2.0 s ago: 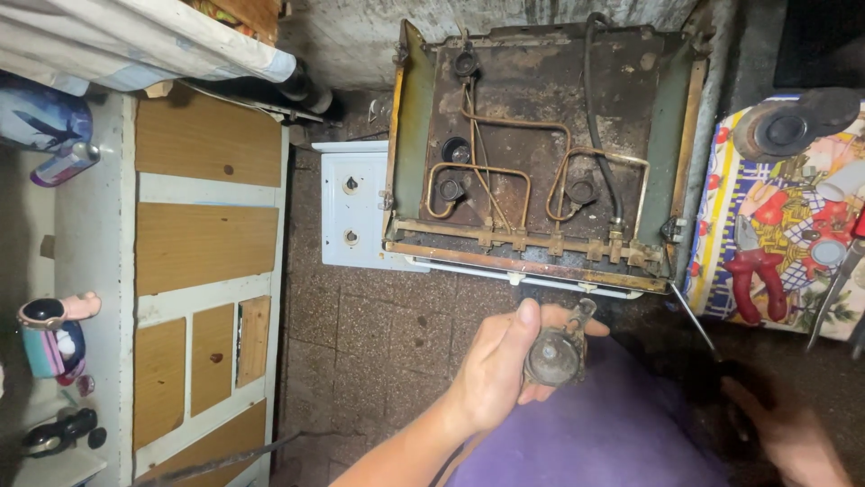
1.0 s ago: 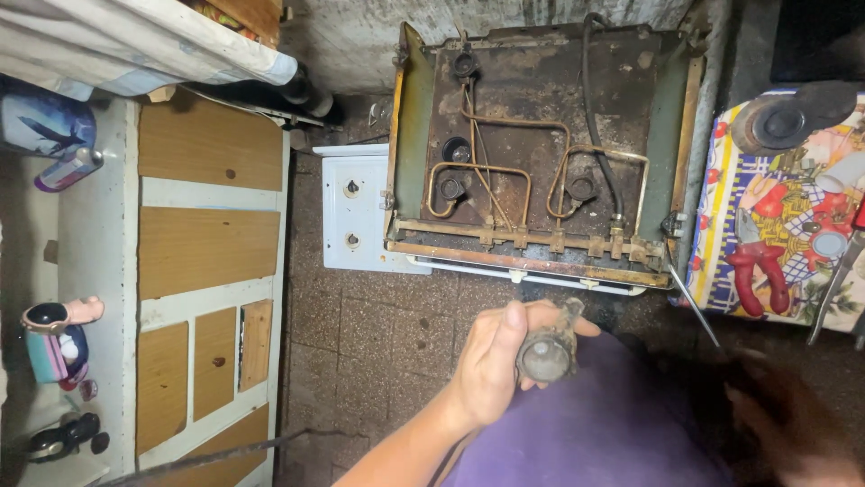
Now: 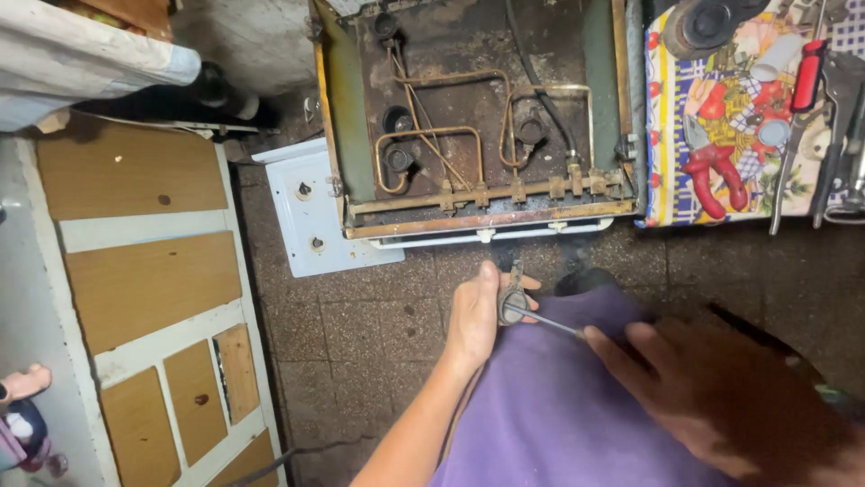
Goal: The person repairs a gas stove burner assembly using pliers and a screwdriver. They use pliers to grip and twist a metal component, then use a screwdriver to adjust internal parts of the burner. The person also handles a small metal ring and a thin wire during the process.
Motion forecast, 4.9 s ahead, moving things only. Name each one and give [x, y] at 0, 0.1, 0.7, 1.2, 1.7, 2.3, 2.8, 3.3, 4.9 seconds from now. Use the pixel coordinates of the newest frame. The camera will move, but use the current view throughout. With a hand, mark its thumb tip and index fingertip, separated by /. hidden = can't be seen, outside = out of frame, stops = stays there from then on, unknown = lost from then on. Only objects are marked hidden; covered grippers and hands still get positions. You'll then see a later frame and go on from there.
round metal burner cup with copper tube: [511, 306] [516, 308] [547, 344] [546, 362] [567, 351] [554, 342] [539, 358] [539, 353] [547, 356]
screwdriver with dark handle: [589, 337] [590, 334] [586, 344] [600, 360] [601, 352] [594, 354] [588, 378] [579, 367] [591, 368]
left hand: [484, 258]/[538, 285] [480, 265]/[542, 292] [542, 314]/[565, 331] [542, 336]/[548, 341] [560, 334]/[567, 352] [548, 327]/[549, 346] [535, 335]/[542, 354] [540, 332]/[546, 349] [542, 330]/[553, 358]
right hand: [653, 376]/[594, 330] [649, 368]/[594, 333] [618, 363]/[590, 345] [598, 370]/[608, 368] [626, 365]/[606, 358] [630, 376]/[594, 359] [596, 380]/[594, 377] [595, 368]/[584, 360] [565, 373]/[560, 378]

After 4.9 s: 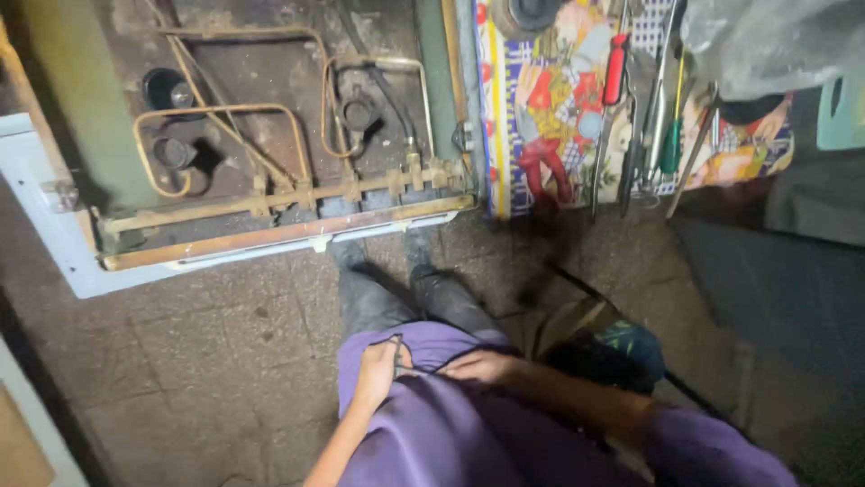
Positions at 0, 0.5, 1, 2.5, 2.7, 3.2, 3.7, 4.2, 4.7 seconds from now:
round metal burner cup with copper tube: [400, 363] [269, 394] hidden [171, 441] outside [302, 181] [249, 162] [222, 193] [149, 189]
screwdriver with dark handle: [443, 372] [535, 259] hidden [598, 65] [610, 93] stops
small metal nozzle piece: hidden hidden hidden hidden hidden [467, 204] [246, 156] [215, 199] hidden
left hand: [393, 335]/[406, 363] [230, 315]/[314, 355] [648, 457]/[636, 457] [108, 390]/[171, 367] outside [198, 98]/[294, 121] [174, 92]/[247, 113] [143, 108]/[226, 133] [14, 91]/[138, 113]
right hand: [418, 381]/[414, 386] [543, 269]/[525, 261] unknown

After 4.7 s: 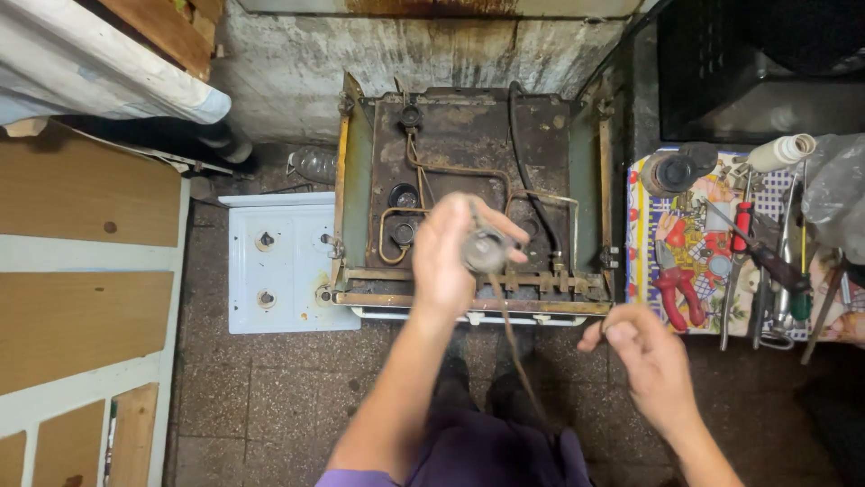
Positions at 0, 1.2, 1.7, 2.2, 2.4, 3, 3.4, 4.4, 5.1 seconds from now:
round metal burner cup with copper tube: [484, 252] [451, 107] [466, 108] [448, 105] [347, 69] [496, 368] [589, 393] [685, 379] [641, 358]
small metal nozzle piece: hidden hidden hidden hidden hidden [539, 363] [617, 406] hidden hidden
left hand: [456, 197]/[489, 213] [413, 62]/[455, 86] [428, 61]/[469, 86] [412, 62]/[453, 73] [290, 42]/[314, 18] [491, 301]/[548, 326] [597, 317]/[658, 360] [703, 326]/[738, 365] [653, 312]/[689, 338]

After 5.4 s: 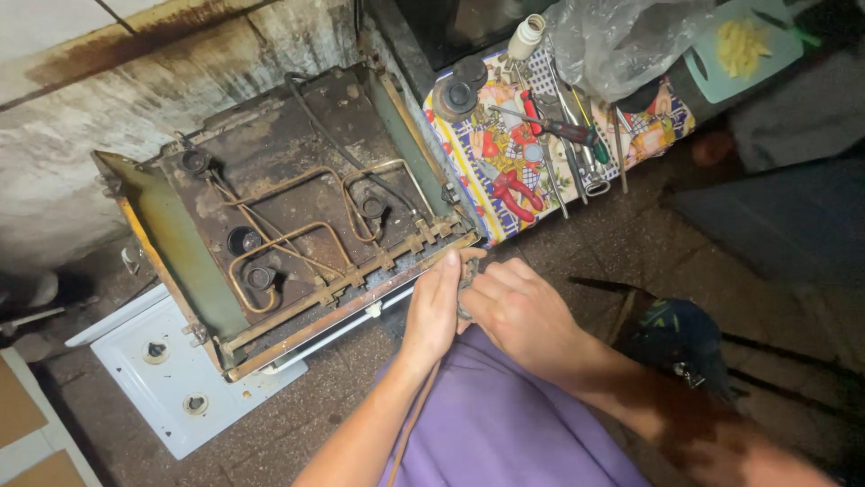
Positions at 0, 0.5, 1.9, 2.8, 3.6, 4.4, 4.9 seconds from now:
round metal burner cup with copper tube: [468, 284] [463, 297] [497, 255] [493, 328] [476, 348] [454, 334] [426, 328]
red-handled pliers: [511, 187] [511, 187] [572, 195] [508, 290] [517, 311] [539, 313] [515, 312]
small metal nozzle piece: hidden hidden hidden hidden hidden [487, 321] [454, 322]
left hand: [453, 260]/[493, 258] [450, 265]/[485, 270] [459, 218]/[504, 221] [456, 294]/[496, 299] [467, 316]/[466, 285] [492, 326]/[491, 315] [383, 313]/[403, 259]
right hand: [460, 307]/[479, 314] [454, 314]/[471, 318] [578, 224]/[560, 199] [519, 296]/[485, 295] [536, 307]/[504, 297] [558, 335]/[519, 310] [530, 340]/[500, 303]

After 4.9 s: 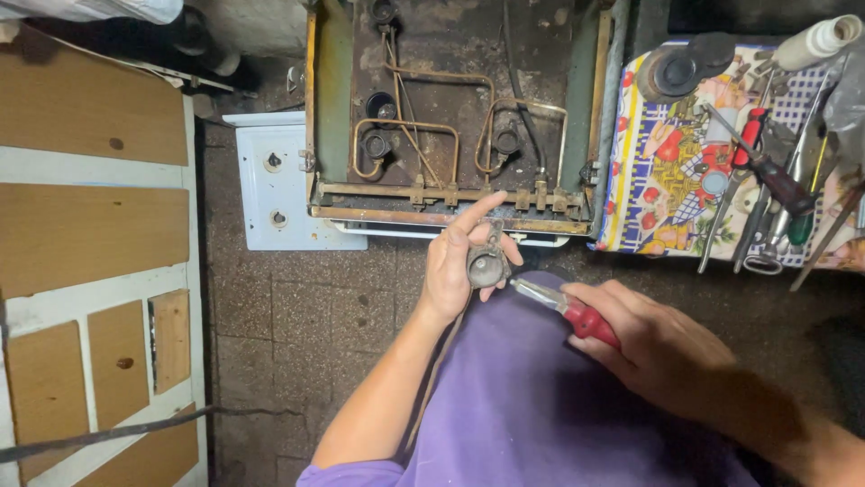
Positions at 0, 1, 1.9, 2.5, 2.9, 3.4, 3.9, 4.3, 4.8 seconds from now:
round metal burner cup with copper tube: [485, 266] [472, 284] [470, 300] [475, 300] [467, 294] [466, 288] [455, 291] [451, 282] [533, 252]
red-handled pliers: [577, 311] [423, 263] [448, 317] [442, 308] [431, 301] [378, 294] [363, 309] [470, 277] [687, 215]
left hand: [458, 226]/[505, 193] [441, 239]/[495, 248] [455, 264]/[486, 265] [471, 273]/[493, 269] [451, 251]/[493, 264] [442, 242]/[492, 256] [429, 241]/[489, 255] [431, 240]/[479, 244] [604, 280]/[580, 220]
right hand: [574, 345]/[568, 294] [499, 279]/[509, 276] [520, 328]/[514, 298] [519, 332]/[525, 346] [517, 318]/[530, 336] [507, 305]/[498, 264] [514, 323]/[503, 274] [547, 290]/[536, 267] [547, 232]/[560, 245]

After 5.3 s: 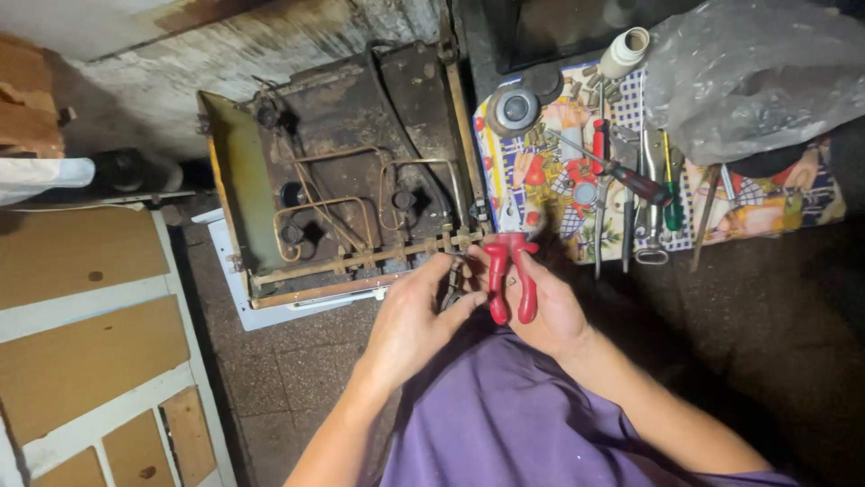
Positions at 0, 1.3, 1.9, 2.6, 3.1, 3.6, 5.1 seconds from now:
round metal burner cup with copper tube: [453, 281] [512, 178] [522, 220] [512, 207] [527, 195] [533, 191] [501, 247]
red-handled pliers: [511, 260] [559, 177] [540, 154] stops
small metal nozzle piece: hidden hidden hidden [561, 165] [566, 198] [568, 197] hidden
left hand: [478, 306]/[461, 283] [526, 178]/[517, 180] [536, 221]/[531, 216] [537, 204]/[535, 187] [561, 198]/[563, 184] [571, 197]/[573, 181] [521, 250]/[525, 238]
right hand: [520, 252]/[486, 244] [553, 254]/[557, 215] [567, 177]/[569, 150] [566, 171]/[565, 166] [572, 199]/[567, 191] [578, 202]/[577, 193] [563, 139]/[559, 133]

